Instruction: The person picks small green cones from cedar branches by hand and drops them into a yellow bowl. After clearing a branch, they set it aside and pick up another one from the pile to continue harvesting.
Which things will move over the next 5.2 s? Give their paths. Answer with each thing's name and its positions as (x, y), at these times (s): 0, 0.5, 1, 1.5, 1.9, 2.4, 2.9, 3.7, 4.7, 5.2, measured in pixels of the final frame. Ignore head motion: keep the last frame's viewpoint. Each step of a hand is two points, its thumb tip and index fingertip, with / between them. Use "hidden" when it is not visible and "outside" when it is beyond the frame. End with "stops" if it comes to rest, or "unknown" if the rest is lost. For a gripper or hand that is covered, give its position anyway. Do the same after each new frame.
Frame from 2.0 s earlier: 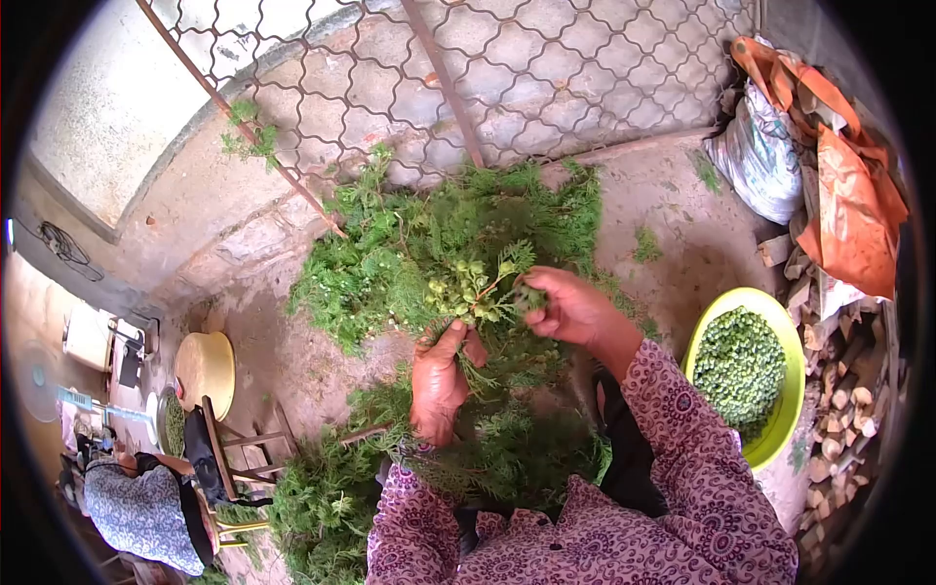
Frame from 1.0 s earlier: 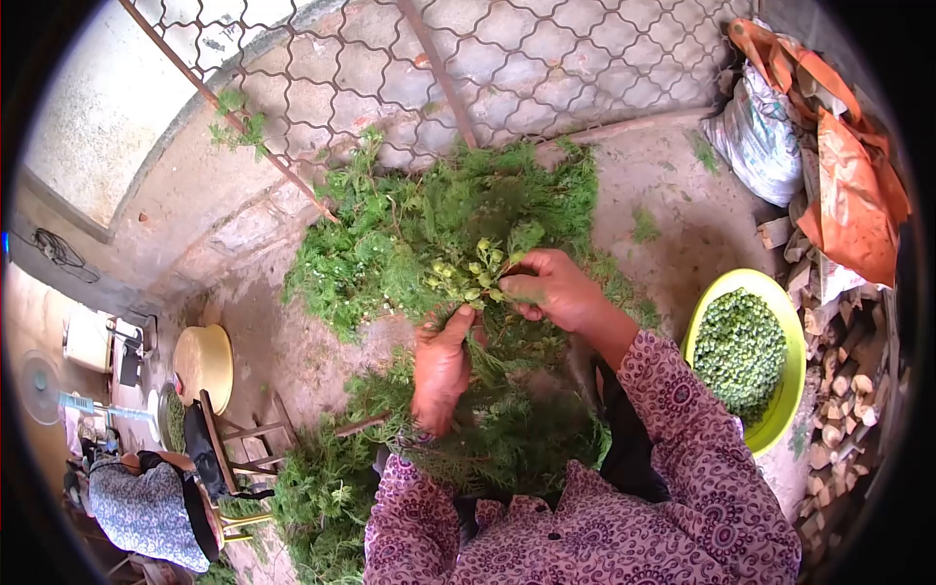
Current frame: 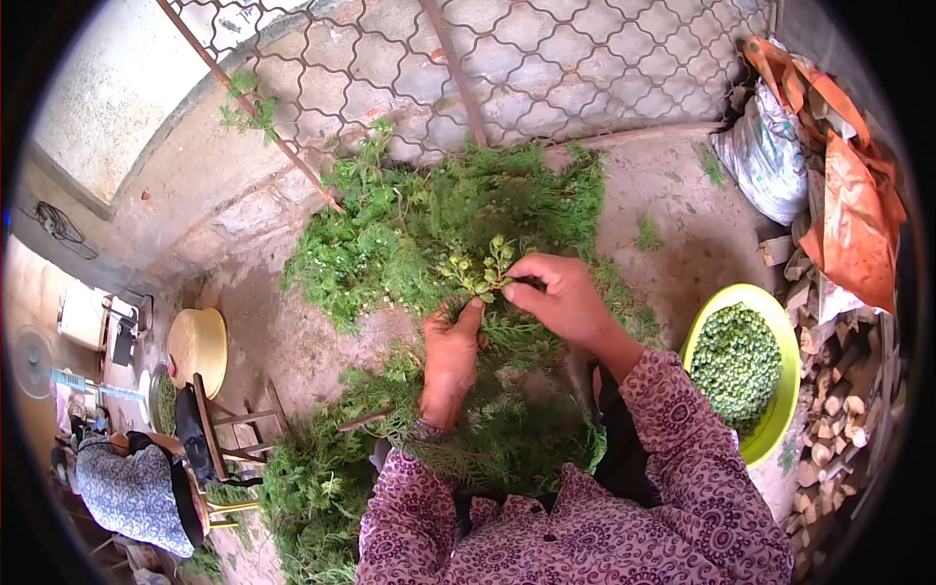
leafy cedar branch: (483, 366) (481, 370) (483, 368) (482, 371) (476, 370) (483, 372) (473, 383) (452, 424) (453, 442) (445, 440)
handful of small green cones: hidden hidden hidden hidden (549, 293) (599, 280) (640, 268) hidden hidden hidden
left hand: (479, 300)/(480, 299) (480, 302)/(480, 300) (481, 301)/(485, 298) (486, 306)/(490, 305) (480, 304)/(482, 302) (491, 306)/(490, 301) (479, 304)/(478, 300) (471, 349)/(471, 340) (479, 378)/(480, 361) (486, 391)/(491, 375)
right hand: (511, 288)/(510, 274) (511, 284)/(504, 279) (500, 316)/(493, 285) (505, 316)/(503, 296) (543, 270)/(530, 271) (510, 302)/(504, 279) (638, 254)/(639, 237) (741, 301)/(738, 311) (583, 359)/(574, 341) (512, 406)/(507, 380)

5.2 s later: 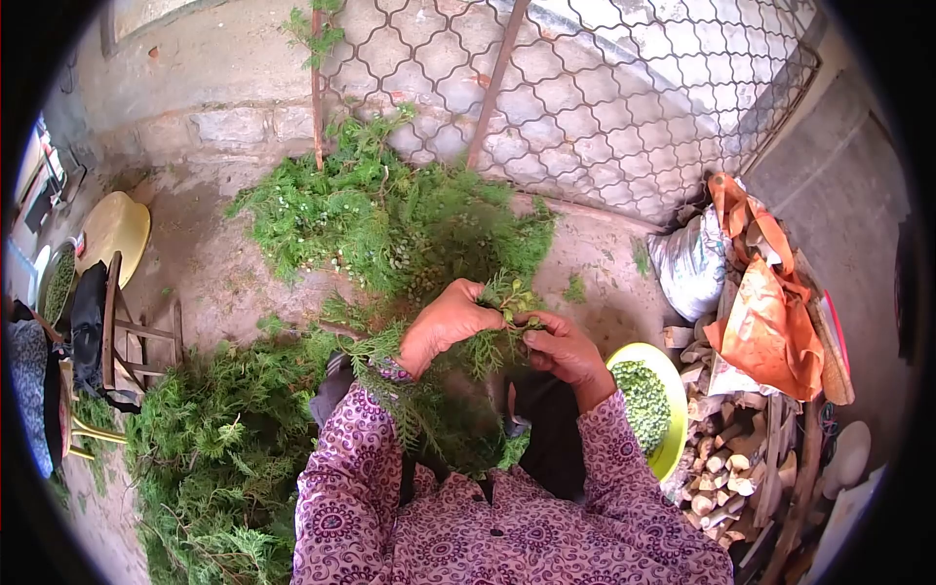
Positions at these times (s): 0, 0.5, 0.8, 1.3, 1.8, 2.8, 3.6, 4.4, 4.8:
leafy cedar branch: (443, 369) (441, 370) (444, 372) (443, 373) (439, 366) (431, 383) (438, 383) (430, 389) (428, 380)
left hand: (506, 321)/(507, 312) (501, 324)/(503, 313) (509, 330)/(511, 318) (495, 333)/(495, 321) (500, 323)/(497, 316) (497, 365)/(485, 363) (508, 369)/(501, 375) (499, 367)/(493, 372) (502, 354)/(503, 357)
right hand: (525, 338)/(515, 321) (525, 339)/(519, 328) (538, 348)/(537, 339) (663, 366)/(669, 360) (550, 336)/(544, 338) (505, 358)/(500, 355) (564, 356)/(549, 355) (521, 360)/(513, 345) (593, 327)/(590, 324)

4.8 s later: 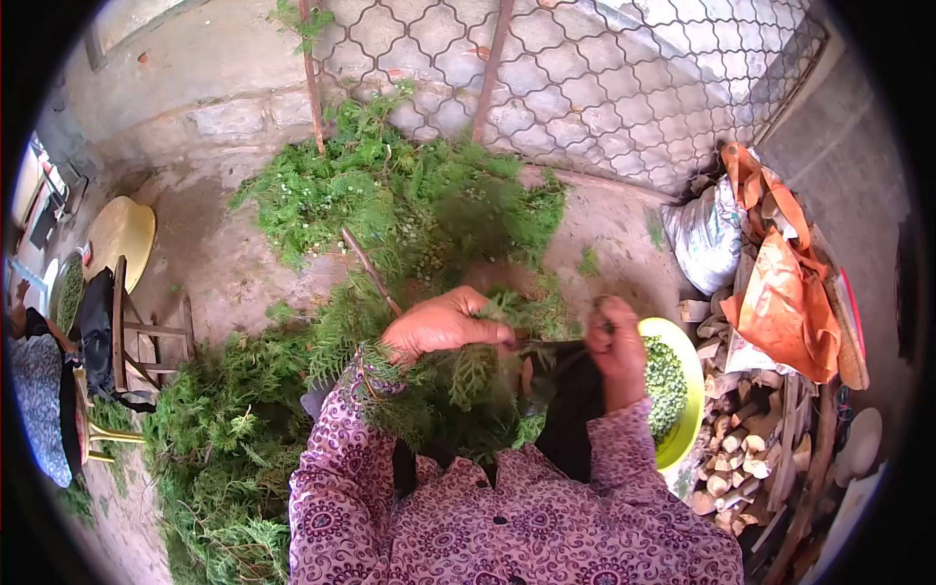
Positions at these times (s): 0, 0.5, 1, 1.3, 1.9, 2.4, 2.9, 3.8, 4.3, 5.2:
leafy cedar branch: (430, 366) (422, 317) (448, 280) (447, 279) (474, 266) (472, 252) (482, 248) (463, 245) (465, 238) (466, 230)
left hand: (507, 337)/(509, 339) (462, 219)/(472, 228) (480, 199)/(489, 210) (476, 185)/(482, 199) (528, 226)/(525, 213) (492, 276)/(479, 276) (504, 268)/(501, 245) (483, 250)/(473, 253) (483, 237)/(475, 245) (485, 227)/(480, 239)
right hand: (605, 305)/(601, 301) (692, 359)/(698, 355) (508, 290)/(503, 270) (485, 309)/(479, 300) (528, 286)/(517, 276) (528, 260)/(513, 255) (527, 265)/(511, 257) (514, 286)/(498, 265) (506, 265)/(508, 261) (497, 271)/(498, 279)

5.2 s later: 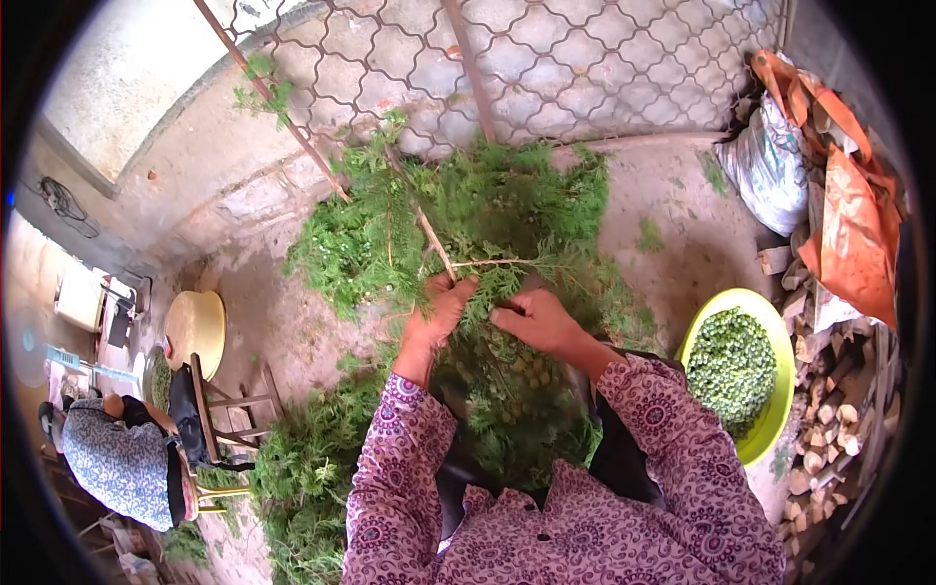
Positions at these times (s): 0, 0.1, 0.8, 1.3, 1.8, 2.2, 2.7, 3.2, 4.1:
leafy cedar branch: (456, 282) (455, 281) (457, 284) (456, 285) (414, 282) (415, 281) (433, 282) (467, 292) (484, 288)
left hand: (474, 274)/(477, 284) (471, 278)/(474, 289) (474, 269)/(469, 291) (472, 273)/(469, 282) (401, 255)/(412, 268) (397, 255)/(407, 273) (425, 254)/(433, 272) (482, 288)/(464, 299) (512, 309)/(518, 284)
right hand: (498, 318)/(507, 321) (491, 319)/(494, 315) (480, 319)/(501, 322) (506, 324)/(499, 328) (547, 279)/(543, 282) (567, 259)/(559, 257) (537, 298)/(523, 295) (520, 312)/(518, 315) (540, 289)/(537, 291)

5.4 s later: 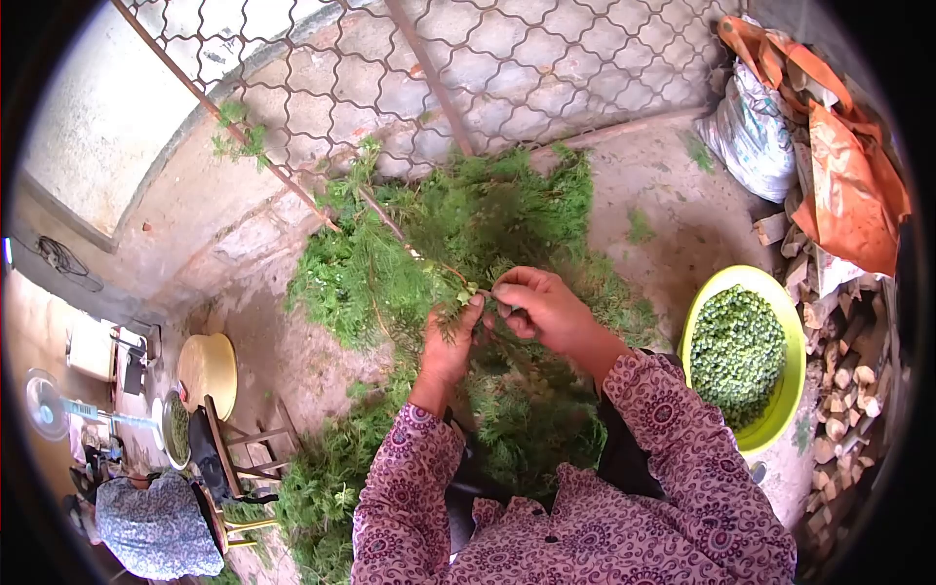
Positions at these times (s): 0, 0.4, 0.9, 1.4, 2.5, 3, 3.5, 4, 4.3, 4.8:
leafy cedar branch: (468, 295) (465, 297) (458, 296) (445, 294) (467, 304) (478, 303) (485, 303) (460, 304) (464, 313) (458, 314)
handful of small green cones: hidden hidden hidden (544, 296) hidden hidden hidden (540, 297) (559, 282) (594, 255)
left hand: (480, 299)/(485, 303) (474, 297)/(480, 299) (498, 303)/(494, 294) (480, 299)/(478, 300) (489, 324)/(494, 319) (486, 322)/(489, 334) (484, 316)/(488, 330) (489, 326)/(494, 318) (499, 330)/(508, 325) (498, 326)/(481, 346)
right hand: (503, 289)/(498, 293) (505, 280)/(496, 290) (507, 278)/(500, 291) (534, 267)/(526, 280) (495, 324)/(485, 299) (498, 324)/(496, 298) (517, 284)/(518, 285) (523, 267)/(518, 277) (516, 288)/(512, 292) (584, 231)/(577, 235)

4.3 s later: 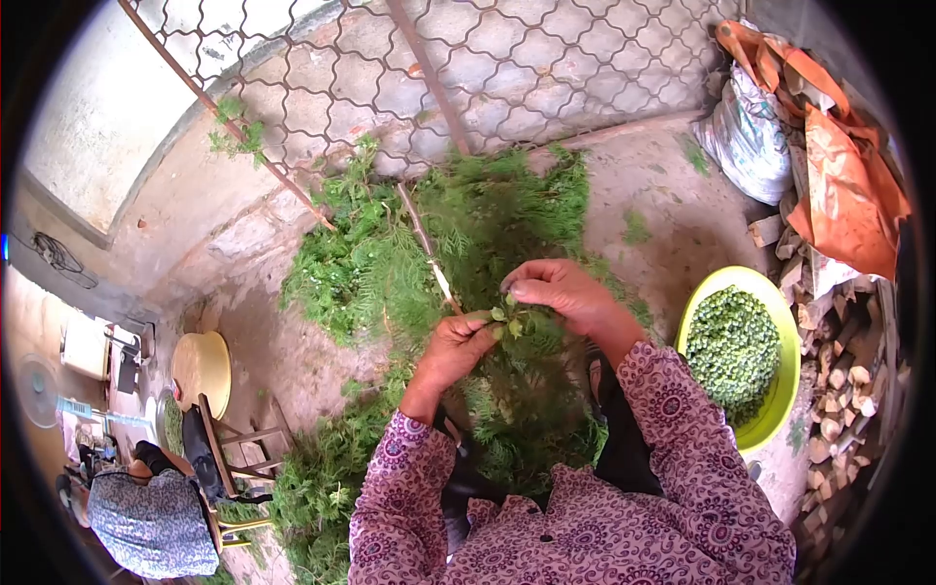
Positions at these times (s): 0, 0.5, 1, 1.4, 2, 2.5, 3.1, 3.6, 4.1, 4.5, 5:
leafy cedar branch: (462, 310) (457, 312) (449, 311) (445, 315) (428, 311) (435, 319) (439, 318) (441, 317) (434, 316) (442, 340) (471, 316)
handful of small green cones: (558, 280) (593, 253) (573, 278) (557, 298) (534, 325) hidden hidden (537, 326) (711, 310) hidden hidden
left hand: (498, 327)/(506, 323) (496, 324)/(479, 343) (482, 309)/(463, 331) (480, 313)/(474, 328) (466, 299)/(452, 324) (477, 306)/(461, 328) (478, 312)/(464, 329) (489, 315)/(483, 329) (416, 292)/(414, 301) (404, 306)/(403, 317) (415, 300)/(425, 301)
right hand: (515, 285)/(511, 289) (584, 229)/(576, 233) (524, 276)/(524, 289) (512, 289)/(522, 302) (518, 299)/(510, 306) (496, 305)/(493, 309) (501, 303)/(487, 284) (518, 313)/(511, 311) (714, 284)/(711, 276) (753, 328)/(753, 326) (486, 328)/(484, 315)

